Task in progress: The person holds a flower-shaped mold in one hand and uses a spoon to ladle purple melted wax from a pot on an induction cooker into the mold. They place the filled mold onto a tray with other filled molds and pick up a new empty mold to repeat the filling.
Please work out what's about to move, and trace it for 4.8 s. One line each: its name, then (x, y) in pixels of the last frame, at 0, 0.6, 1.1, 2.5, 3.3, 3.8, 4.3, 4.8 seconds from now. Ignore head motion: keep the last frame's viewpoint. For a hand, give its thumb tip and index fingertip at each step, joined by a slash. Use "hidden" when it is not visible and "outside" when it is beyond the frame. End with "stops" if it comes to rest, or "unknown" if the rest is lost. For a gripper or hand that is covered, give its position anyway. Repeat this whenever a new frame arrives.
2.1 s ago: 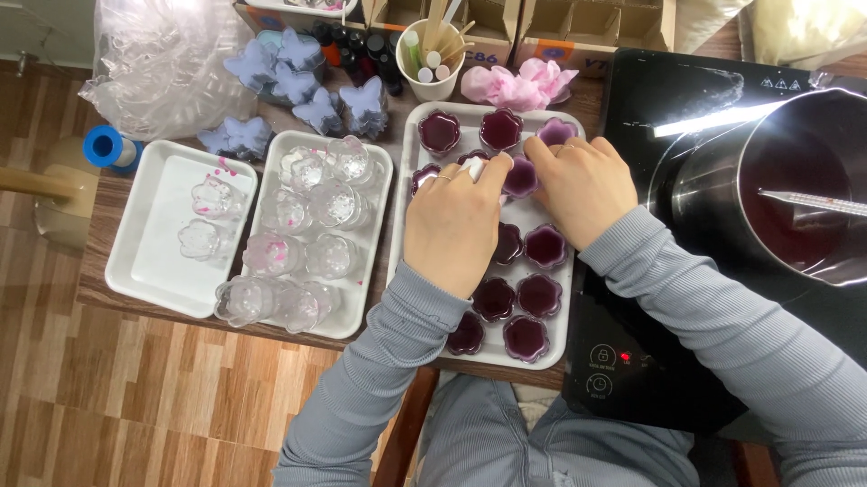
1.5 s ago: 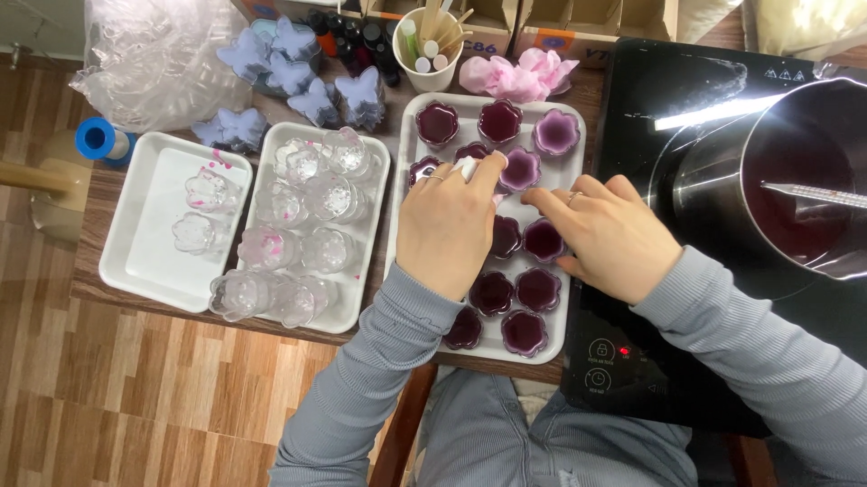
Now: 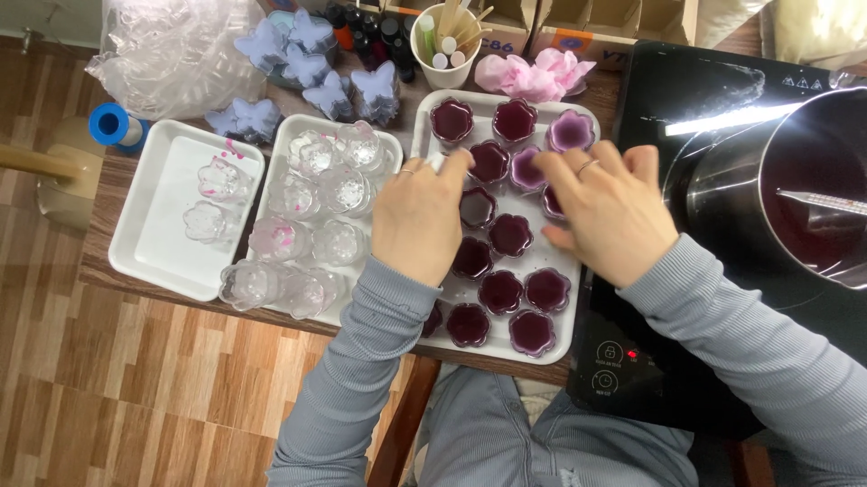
dark purple filled flower mold: (511, 234) (507, 232) (515, 224) (514, 213) stops
dark purple filled flower mold: (546, 289) (546, 289) (546, 289) (539, 282) (547, 261) (545, 250) hidden hidden
left hand: (444, 190)/(463, 161) (447, 198)/(459, 159) (453, 205)/(454, 162) (435, 269)/(426, 216) (431, 271)/(422, 220) (432, 281)/(423, 236) (432, 284)/(418, 241) (428, 270)/(423, 231)
right hand: (542, 236)/(543, 162) (515, 261)/(500, 182) (519, 256)/(509, 173) (558, 305)/(518, 241) (558, 282)/(541, 214) (563, 270)/(547, 205) (496, 279)/(490, 216) (503, 276)/(500, 212)

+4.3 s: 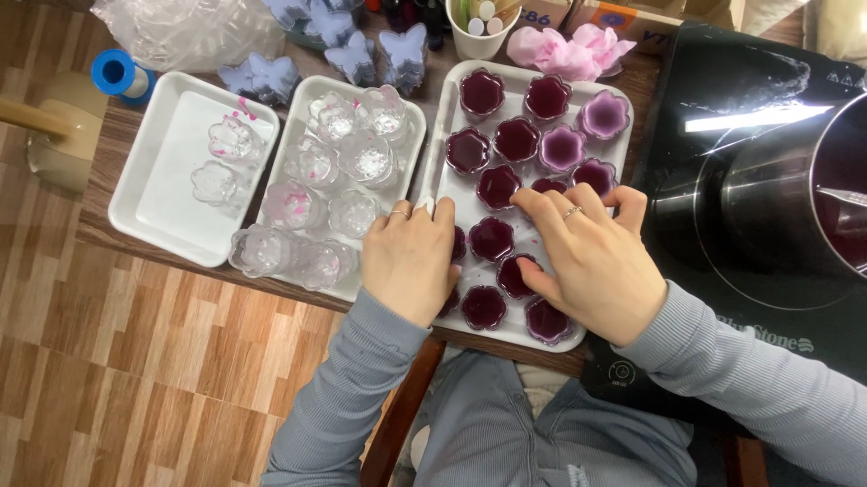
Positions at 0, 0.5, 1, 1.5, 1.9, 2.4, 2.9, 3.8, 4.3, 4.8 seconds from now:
dark purple filled flower mold: (450, 243) (450, 243) (450, 243) (434, 240) (437, 243) (442, 231) (449, 213) (448, 205) stops
left hand: (451, 267)/(441, 220) (448, 252)/(447, 210) (447, 264)/(441, 208) (410, 230)/(394, 190) (411, 233)/(395, 194) (415, 227)/(399, 187) (418, 226)/(401, 191) (436, 323)/(437, 252) (421, 319)/(414, 241) (415, 331)/(398, 237)
right hand: (521, 265)/(523, 198) (528, 262)/(532, 195) (526, 264)/(531, 196) (457, 274)/(429, 208) (451, 273)/(418, 201) (446, 259)/(420, 183) (450, 242)/(440, 165) (506, 259)/(496, 201) (461, 316)/(444, 262) (447, 322)/(407, 267)

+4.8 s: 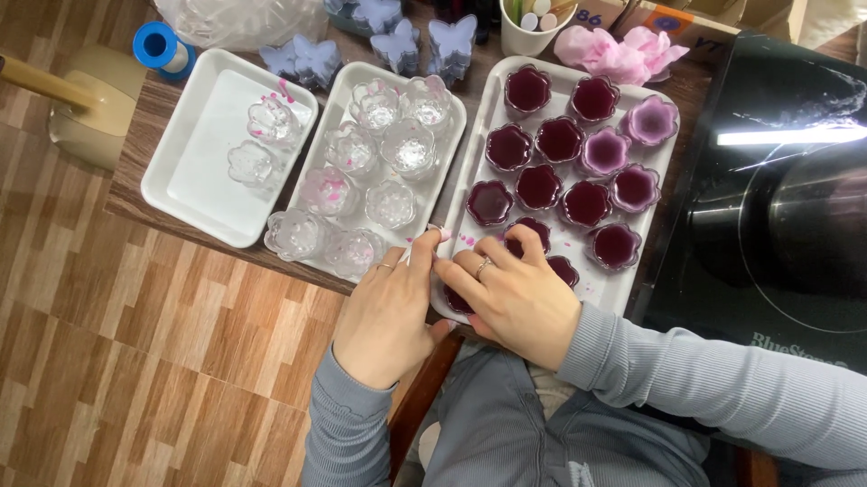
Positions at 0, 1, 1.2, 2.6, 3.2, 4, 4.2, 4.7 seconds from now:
dark purple filled flower mold: (462, 291) (475, 256) stops
dark purple filled flower mold: (557, 275) (557, 275) (557, 275) (557, 275) (555, 269) (557, 265) (561, 262) (570, 261)
left hand: (446, 325)/(436, 230) (454, 305)/(429, 241) (472, 309)/(451, 256) (509, 333)/(517, 256) (515, 325)/(529, 252) (517, 320)/(528, 252) (517, 318)/(526, 250) (512, 310)/(525, 245)
right hand: (477, 318)/(443, 261) (481, 291)/(477, 226) (537, 258)/(538, 204) (559, 300)/(568, 230) (548, 299)/(561, 232) (549, 294)/(566, 221) (554, 289)/(569, 219) (561, 297)/(582, 225)

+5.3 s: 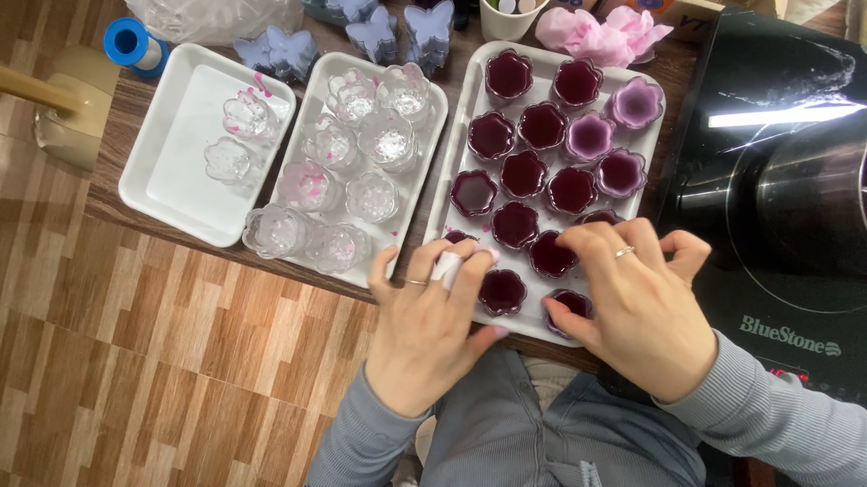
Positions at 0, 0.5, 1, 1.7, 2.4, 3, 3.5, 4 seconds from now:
dark purple filled flower mold: (568, 313) (568, 313) (568, 313) (568, 313) (565, 321) (593, 295) (586, 293) (586, 293)
left hand: (495, 326)/(488, 252) (455, 292)/(459, 226) (460, 281)/(452, 215) (454, 270)/(460, 211) (523, 285)/(536, 247) (542, 280)/(564, 234) (548, 274)/(566, 232) (547, 266)/(539, 228)
right hand: (549, 306)/(567, 238) (515, 323)/(496, 259) (510, 314)/(500, 253) (531, 315)/(540, 249) (556, 345)/(561, 274) (577, 315)/(599, 252) (607, 280)/(640, 230) (592, 271)/(598, 218)

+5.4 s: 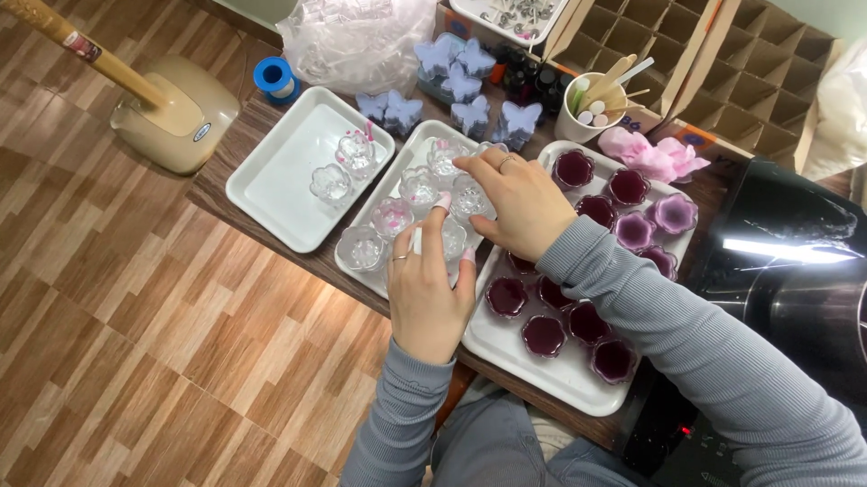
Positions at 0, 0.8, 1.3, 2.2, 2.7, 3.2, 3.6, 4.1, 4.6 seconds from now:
clear plastic flower mold: (470, 199) (552, 229) (746, 352) (798, 381) (783, 364) (762, 350) (741, 335) (749, 331) (762, 327)
metal spoon: outside outside outside (851, 353) (819, 348) outside outside (810, 381) (825, 378)
left hand: (468, 253)/(441, 198) (561, 258)/(531, 196) (804, 397)/(823, 315) outside outside (858, 380)/(866, 305) (833, 360)/(837, 290) (833, 352)/(855, 294) (850, 352)/outside
right hand: (475, 221)/(460, 161) (561, 265)/(591, 172) (798, 403)/(858, 326) outside outside outside outside outside outside

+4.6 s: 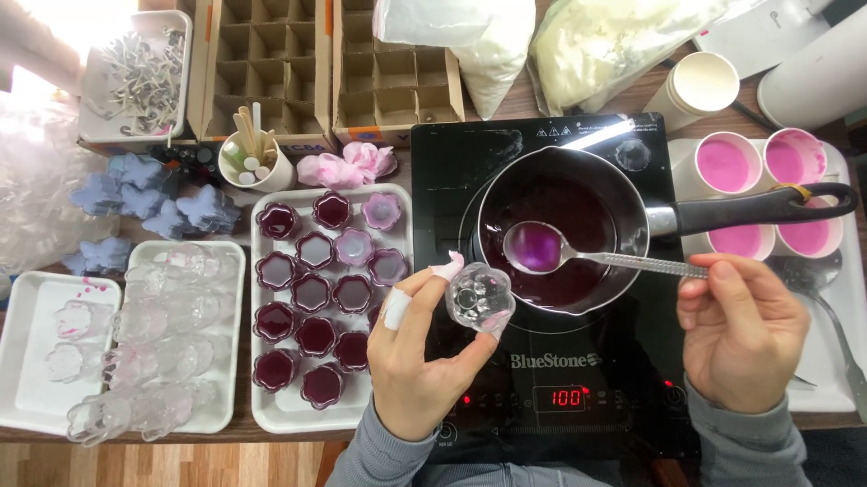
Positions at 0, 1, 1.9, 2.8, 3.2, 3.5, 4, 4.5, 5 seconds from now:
clear plastic flower mold: (480, 298) (537, 256) (499, 272) (480, 304) (482, 305) (490, 298) (525, 264) (528, 260) (520, 266)
metal spoon: (626, 261) (680, 239) (695, 224) (609, 270) (610, 266) (645, 248) (682, 241) (676, 273) (686, 259)
left hand: (494, 318)/(451, 263) (553, 277)/(488, 191) (515, 302)/(438, 233) (497, 330)/(430, 281) (497, 331)/(435, 283) (509, 322)/(436, 273) (539, 290)/(473, 226) (541, 286)/(476, 220) (531, 294)/(470, 233)
right hand: (723, 270)/(706, 267) (842, 263)/(801, 269) (832, 264)/(796, 270) (679, 265)/(664, 265) (697, 266)/(678, 266) (763, 257)/(740, 262) (835, 267)/(799, 271) (839, 321)/(801, 320) (838, 302)/(801, 297)

